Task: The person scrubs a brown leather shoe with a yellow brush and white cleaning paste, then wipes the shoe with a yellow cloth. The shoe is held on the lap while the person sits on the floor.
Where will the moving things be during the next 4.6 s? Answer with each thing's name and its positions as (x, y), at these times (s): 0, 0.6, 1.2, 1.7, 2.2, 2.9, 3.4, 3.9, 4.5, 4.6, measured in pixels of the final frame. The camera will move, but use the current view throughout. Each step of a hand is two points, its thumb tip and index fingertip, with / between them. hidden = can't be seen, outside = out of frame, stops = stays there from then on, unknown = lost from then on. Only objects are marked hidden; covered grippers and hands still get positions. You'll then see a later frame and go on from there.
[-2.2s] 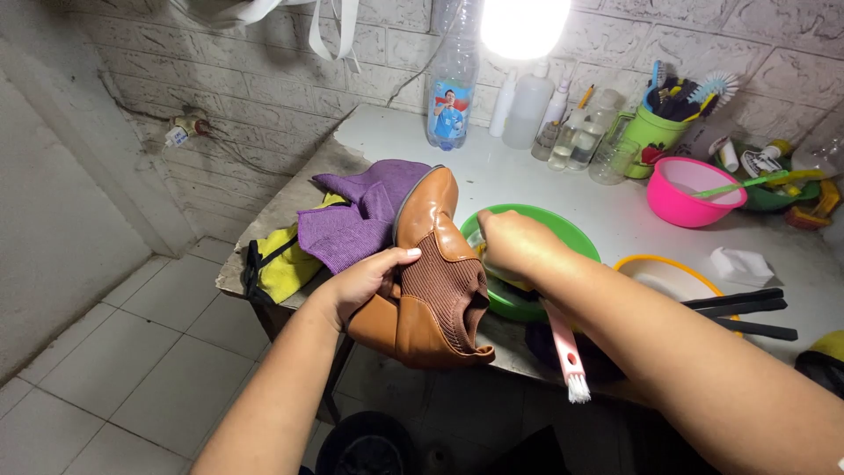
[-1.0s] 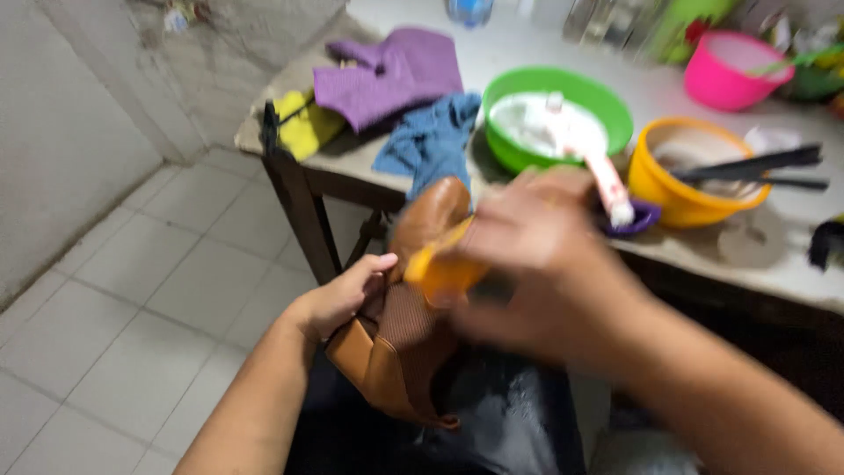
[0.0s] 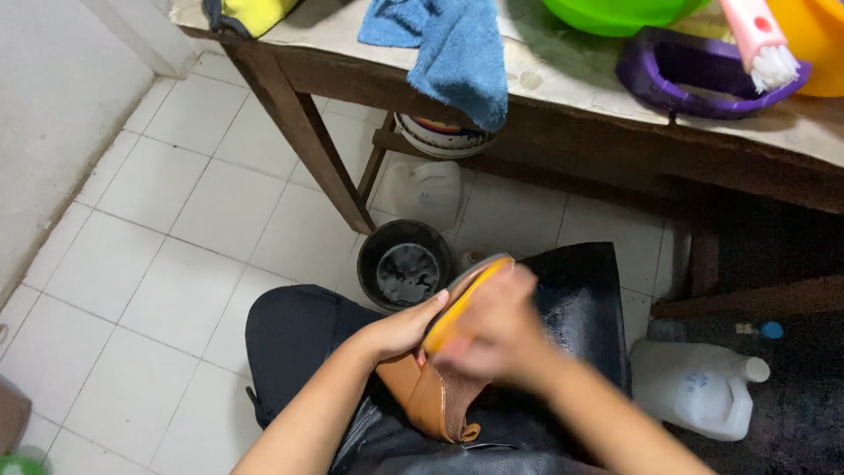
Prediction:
brown leather ankle boot: (435, 367) (450, 360) (449, 344) (435, 344) (430, 343) (430, 323) (424, 325) (416, 313) stops
yellow scrub brush: (464, 303) (496, 271) (510, 260) (469, 304) (462, 303) (468, 308) (491, 273) (454, 315) (481, 271) (448, 312)
left hand: (450, 298)/(457, 299) (454, 303)/(472, 314) (439, 292)/(469, 311) (432, 293)/(462, 308) (430, 293)/(465, 302) (432, 290)/(471, 304) (429, 280)/(462, 290) (400, 270)/(424, 275) (437, 282)/(458, 282) (438, 282)/(457, 282)
right hand: (435, 349)/(453, 344) (466, 309)/(487, 309) (485, 292)/(500, 284) (449, 348)/(467, 343) (436, 340)/(465, 332) (454, 350)/(470, 342) (479, 302)/(489, 289) (437, 362)/(444, 342) (456, 310)/(468, 295) (431, 362)/(436, 343)

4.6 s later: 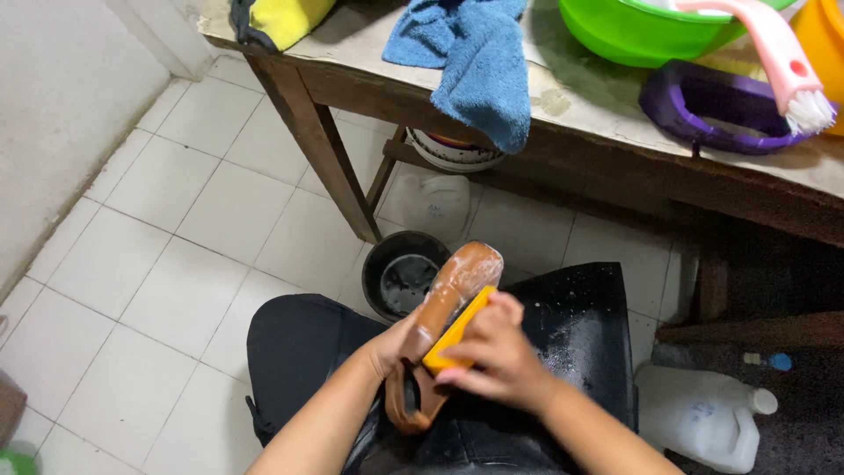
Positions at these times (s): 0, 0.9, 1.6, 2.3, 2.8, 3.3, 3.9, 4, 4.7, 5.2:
brown leather ankle boot: (429, 330) (443, 354) (447, 358) (447, 381) (455, 367) (456, 351) (455, 345) (454, 339) (438, 315) (444, 332)
yellow scrub brush: (459, 329) (492, 273) (483, 276) (466, 292) (492, 273) (507, 280) (513, 279) (498, 281) (468, 323) (493, 283)
left hand: (451, 297)/(468, 298) (447, 299)/(461, 304) (454, 296)/(452, 284) (442, 289)/(456, 302) (437, 298)/(449, 301) (455, 301)/(478, 309) (468, 283)/(466, 298) (471, 278)/(472, 293) (453, 282)/(478, 295) (446, 289)/(472, 300)
right hand: (440, 379)/(446, 360) (476, 286)/(491, 277) (456, 306)/(473, 298) (430, 338)/(450, 335) (463, 308)/(488, 304) (487, 291)/(507, 296) (505, 271)/(521, 282) (468, 297)/(498, 308) (447, 353)/(458, 339) (478, 292)/(499, 304)

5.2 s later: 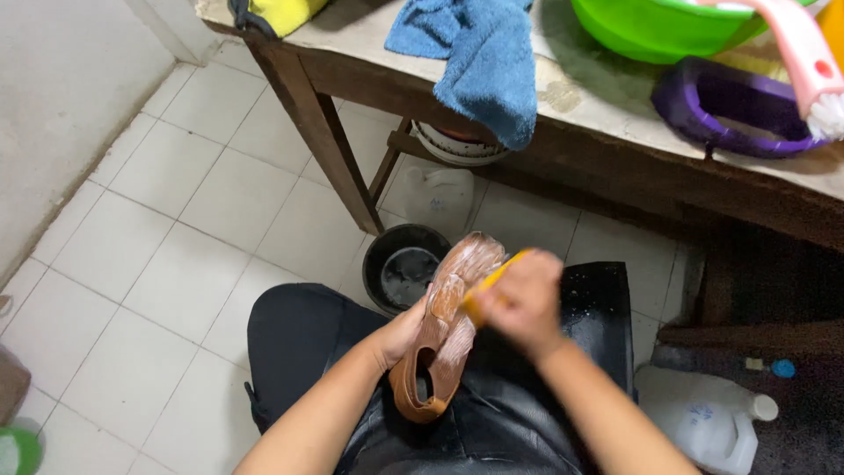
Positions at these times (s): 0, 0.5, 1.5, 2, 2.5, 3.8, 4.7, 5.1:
brown leather ankle boot: (442, 330) (445, 342) (434, 288) (419, 274) (408, 270) (459, 357) (463, 367) (454, 387)
yellow scrub brush: (492, 281) (485, 279) (513, 368) (495, 373) (479, 359) (468, 367) (503, 311) (464, 338)
left hand: (445, 286)/(470, 297) (446, 291)/(474, 297) (411, 266)/(412, 256) (396, 289)/(383, 244) (380, 284)/(366, 243) (466, 318)/(487, 305) (456, 314)/(475, 320) (446, 301)/(480, 321)
right hand: (477, 290)/(498, 303) (457, 289)/(486, 302) (476, 324)/(475, 338) (454, 332)/(442, 326) (464, 324)/(460, 311) (432, 399)/(469, 393) (488, 297)/(511, 312) (440, 337)/(465, 347)

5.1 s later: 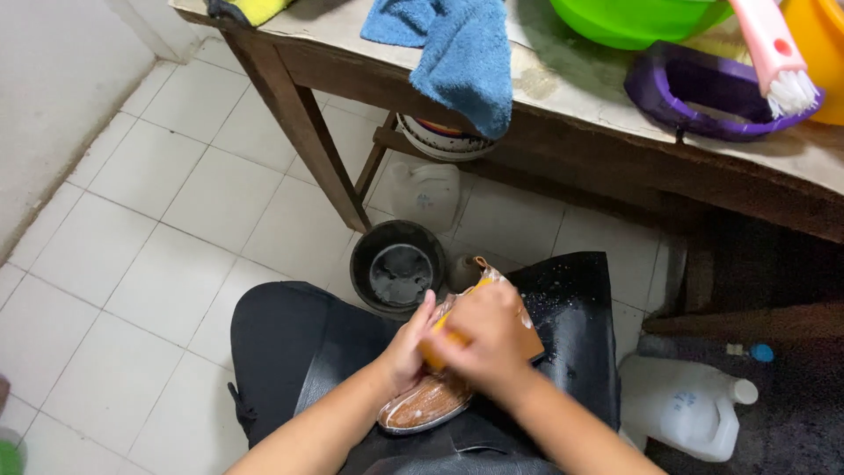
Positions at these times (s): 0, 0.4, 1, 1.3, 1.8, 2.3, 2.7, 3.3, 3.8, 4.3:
brown leather ankle boot: (442, 380) (438, 375) (441, 361) (449, 354) (455, 355) (457, 359) (450, 364) (459, 359) (449, 377) (462, 357)
yellow scrub brush: (451, 330) (457, 339) (476, 333) (499, 322) (520, 310) (502, 317) (485, 315) (493, 293) (455, 325) (502, 288)
left hand: (433, 294)/(467, 313) (432, 295)/(473, 292) (451, 311)/(467, 322) (447, 311)/(463, 319) (450, 311)/(472, 292) (453, 312)/(476, 290) (455, 309)/(477, 303) (443, 298)/(482, 304) (428, 291)/(480, 324) (437, 294)/(486, 299)
right hand: (426, 329)/(452, 339) (430, 339)/(452, 347) (455, 351)/(484, 369) (491, 328)/(506, 345) (509, 312)/(522, 325) (501, 299)/(510, 316) (467, 316)/(493, 336) (491, 265)/(512, 292) (438, 322)/(453, 336) (496, 262)/(521, 287)

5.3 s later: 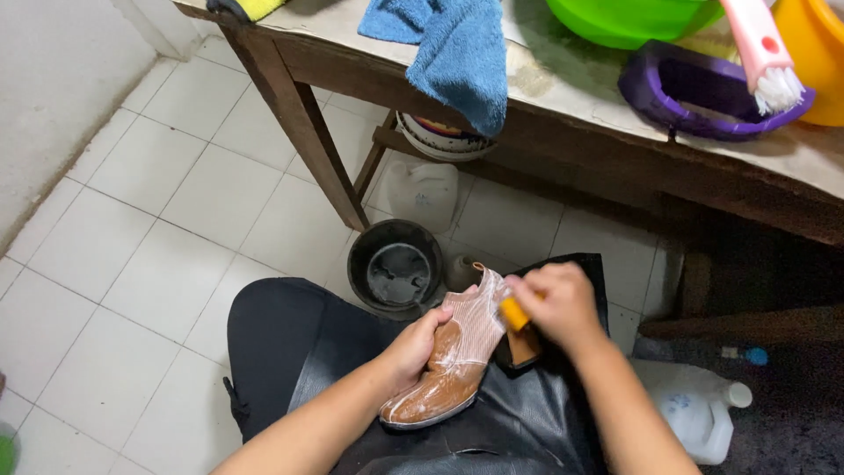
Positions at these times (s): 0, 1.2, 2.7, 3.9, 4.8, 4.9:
brown leather ankle boot: (459, 351) (457, 357) (443, 365) (460, 356) (449, 372) (448, 374)
yellow scrub brush: (516, 310) (489, 310) (474, 354) (498, 296) (471, 324) (469, 324)
left hand: (451, 309)/(473, 299) (451, 293)/(487, 317) (454, 309)/(458, 331) (454, 308)/(478, 324) (434, 291)/(483, 303) (431, 292)/(475, 301)
right hand: (510, 282)/(531, 303) (475, 292)/(492, 311) (441, 358)/(472, 365) (491, 268)/(514, 290) (453, 311)/(473, 325) (449, 321)/(470, 328)

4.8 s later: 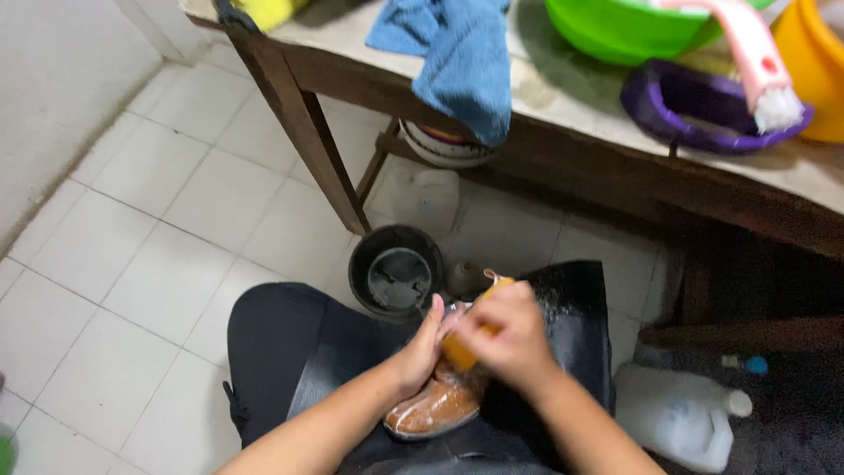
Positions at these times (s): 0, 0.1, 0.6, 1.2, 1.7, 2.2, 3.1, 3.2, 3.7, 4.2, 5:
brown leather ankle boot: (448, 380) (447, 383) (462, 364) (455, 370) (462, 360) (456, 359) (448, 367) (444, 383) (458, 366) (446, 394) (446, 387)
yellow scrub brush: (471, 332) (469, 333) (506, 290) (476, 318) (504, 315) (500, 339) (487, 352) (479, 362) (493, 303) (456, 349) (487, 319)
left hand: (434, 299)/(482, 312) (431, 300)/(475, 309) (437, 304)/(484, 309) (438, 303)/(489, 314) (461, 327)/(469, 333) (453, 327)/(465, 333) (455, 317)/(470, 334) (457, 319)/(468, 345) (451, 312)/(477, 330) (440, 298)/(488, 315) (475, 350)/(495, 337)
right hand: (453, 320)/(473, 334) (449, 329)/(470, 336) (497, 264)/(519, 285) (464, 298)/(481, 310) (504, 291)/(514, 306) (486, 336)/(509, 346) (454, 341)/(485, 353) (443, 355)/(476, 370) (483, 277)/(505, 295) (421, 361)/(462, 372) (460, 329)/(499, 341)

